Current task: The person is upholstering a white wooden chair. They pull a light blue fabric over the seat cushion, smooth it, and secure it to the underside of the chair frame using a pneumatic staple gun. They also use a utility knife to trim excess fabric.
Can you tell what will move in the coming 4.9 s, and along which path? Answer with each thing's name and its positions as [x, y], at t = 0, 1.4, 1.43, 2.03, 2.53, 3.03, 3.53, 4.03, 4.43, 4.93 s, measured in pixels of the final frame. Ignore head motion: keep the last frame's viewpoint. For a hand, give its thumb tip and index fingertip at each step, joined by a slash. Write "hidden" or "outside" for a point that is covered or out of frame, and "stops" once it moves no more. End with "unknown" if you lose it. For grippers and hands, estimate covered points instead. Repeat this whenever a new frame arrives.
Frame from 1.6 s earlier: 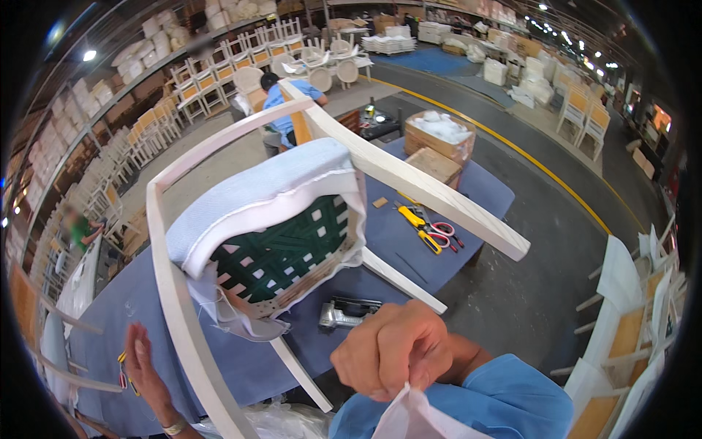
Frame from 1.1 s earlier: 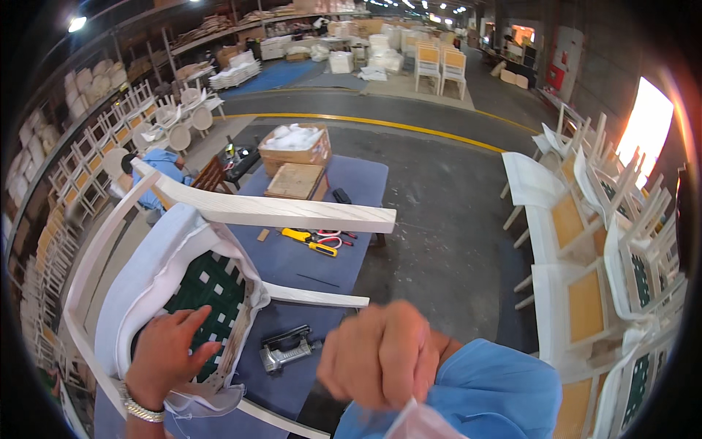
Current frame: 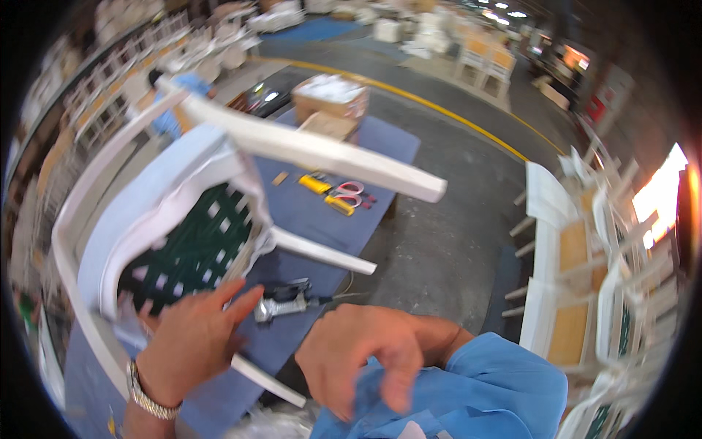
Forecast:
yellow-handled screwdriver: [338, 204] [338, 223] [337, 224] [216, 235] [199, 208] [201, 207] [205, 206] [202, 232] stops
left hand: [239, 345]/[252, 295] [151, 192]/[141, 181] [152, 196]/[141, 183] [168, 221]/[141, 174] stops
right hand: [394, 417]/[342, 409] [355, 235]/[358, 234] [355, 238]/[357, 240] [261, 279]/[249, 255] [234, 254]/[226, 227] [235, 250]/[227, 229] [237, 251]/[229, 223] [220, 251]/[212, 252] [224, 254]/[219, 238] [220, 254]/[216, 239]

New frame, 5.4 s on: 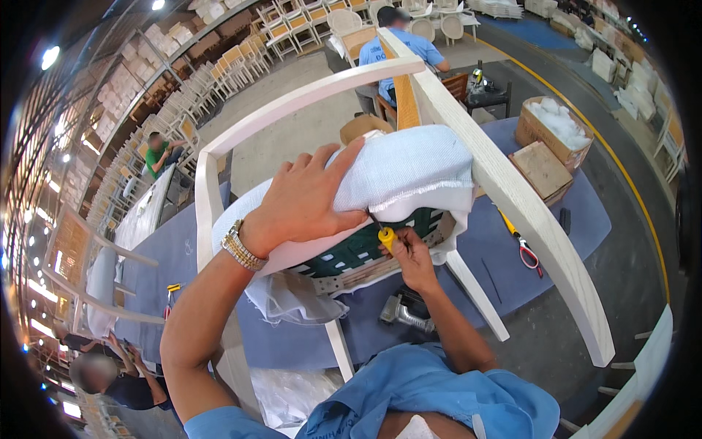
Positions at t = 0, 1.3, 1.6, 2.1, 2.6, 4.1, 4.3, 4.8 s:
yellow-handled screwdriver: [387, 237] [513, 304] [506, 263] [490, 254] stops
silver pneumatic staple gun: [406, 311] [406, 311] [406, 311] [406, 311] [404, 310] [434, 296] [412, 283] [397, 285]
left hand: [358, 218]/[356, 142] [355, 263]/[357, 177] [363, 272]/[371, 179] [354, 278]/[363, 188] [356, 124]/[356, 119] [374, 223]/[379, 147] [356, 223]/[380, 147] [357, 221]/[378, 146]
right hand: [394, 244]/[385, 238] [518, 300]/[504, 310] [505, 270]/[511, 260] [372, 213]/[377, 199] [411, 318]/[413, 314] [402, 319]/[431, 273] [396, 299]/[412, 262] [378, 309]/[404, 260]

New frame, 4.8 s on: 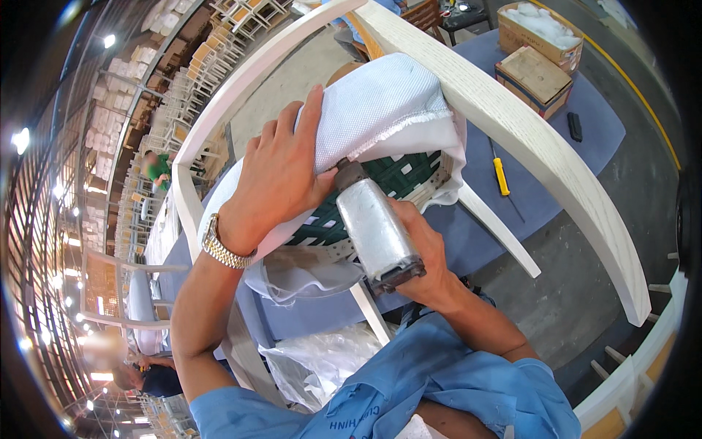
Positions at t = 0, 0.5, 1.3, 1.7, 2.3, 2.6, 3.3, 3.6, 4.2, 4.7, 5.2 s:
silver pneumatic staple gun: [375, 228] [366, 229] [440, 239] [527, 283] [551, 359] [578, 330] hidden hidden hidden [665, 133] [667, 137]
wooden box lid: [534, 74] [534, 74] [534, 74] [534, 74] [534, 74] [534, 74] [534, 74] [534, 74] [534, 74] [535, 76] [518, 68]
left hand: [325, 169]/[316, 87] [323, 173]/[321, 90] [349, 83]/[359, 11] [543, 303]/[594, 238] [537, 355]/[550, 329] [560, 330]/[558, 305] [641, 270]/[636, 267] [591, 128]/[580, 125] [525, 97]/[515, 103] [533, 96]/[527, 102] [499, 89]/[501, 86]
right hand: [365, 258]/[377, 198] [363, 265]/[369, 201] [432, 260]/[440, 234] [506, 291]/[511, 277] [543, 362]/[554, 351] [575, 336]/[581, 322] unknown

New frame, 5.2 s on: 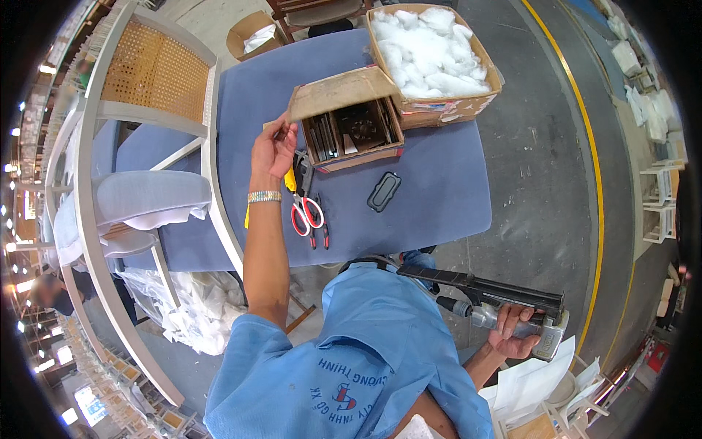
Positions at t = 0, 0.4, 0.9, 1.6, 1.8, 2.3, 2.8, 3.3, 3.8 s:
silver pneumatic staple gun: [512, 311] [503, 315] [497, 318] [502, 314] [503, 311] [497, 311] [502, 309] [475, 336] [422, 384]
wooden box lid: [341, 93] [337, 86] [348, 99] [344, 102] [341, 96] [339, 89] [347, 118] stops
strip of staples: hidden hidden hidden hidden hidden hidden [476, 255] [466, 337] [437, 356]
left hand: [276, 123]/[287, 117] [306, 102]/[307, 92] [311, 131]/[314, 97] [326, 127]/[324, 114] [327, 129]/[322, 124] [328, 124]/[329, 114] [448, 238]/[457, 215] [428, 344]/[439, 338] [354, 414]/[360, 399]
right hand: [535, 346]/[540, 307] [524, 352]/[531, 313] [507, 350]/[511, 309] [500, 336]/[495, 299] [499, 331]/[491, 297] [494, 328]/[490, 294] [530, 337]/[531, 311] [499, 351]/[488, 327] [472, 366]/[459, 357]

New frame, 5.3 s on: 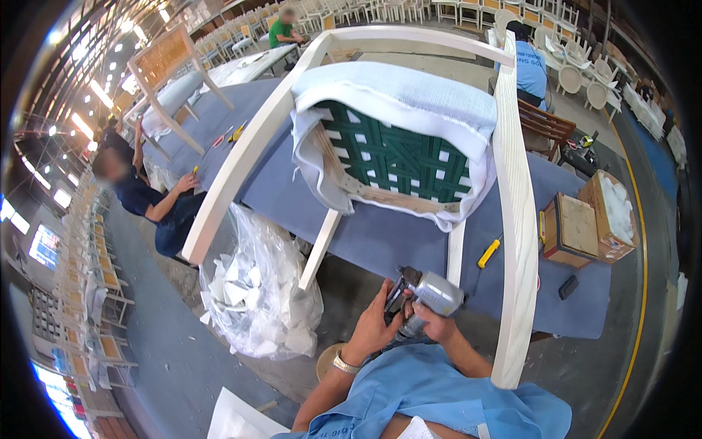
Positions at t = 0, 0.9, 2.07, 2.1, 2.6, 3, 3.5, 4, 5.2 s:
silver pneumatic staple gun: [422, 296] [455, 201] [461, 179] [461, 180] [462, 177] [448, 169] [460, 179] [455, 174] [393, 158]
left hand: [402, 315]/[386, 280] [182, 131]/[182, 113] [505, 89]/[487, 113] [508, 93]/[489, 115] [507, 121]/[471, 105] [509, 118]/[476, 104] [467, 64]/[463, 70] [421, 105]/[448, 84] [398, 116]/[440, 78]
right hand: [415, 309]/[409, 292] [436, 192]/[450, 183] [436, 180]/[473, 164] [436, 182]/[474, 165] [438, 179]/[478, 163] [429, 176]/[459, 157] [435, 175]/[469, 161] [435, 169]/[462, 156] [364, 163]/[402, 145]

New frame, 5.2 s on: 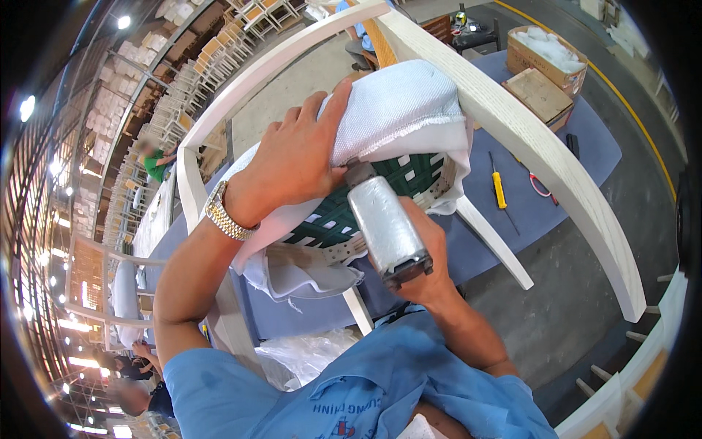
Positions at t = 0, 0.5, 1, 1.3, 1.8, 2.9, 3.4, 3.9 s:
silver pneumatic staple gun: [385, 225] [367, 230] [411, 205] [406, 206] [366, 236] [383, 228] [403, 220] [390, 239]
left hand: [335, 164]/[344, 81] [333, 170]/[350, 85] [295, 87]/[306, 97] [329, 141]/[330, 95] [314, 181]/[314, 100] [321, 218]/[342, 132] [297, 121]/[309, 125] [313, 192]/[301, 110]
right hand: [363, 263]/[377, 199] [352, 272]/[364, 201] [386, 230]/[394, 196] [386, 217]/[394, 189] [342, 275]/[358, 207] [355, 262]/[372, 206] [372, 237]/[380, 204] [360, 260]/[365, 224]

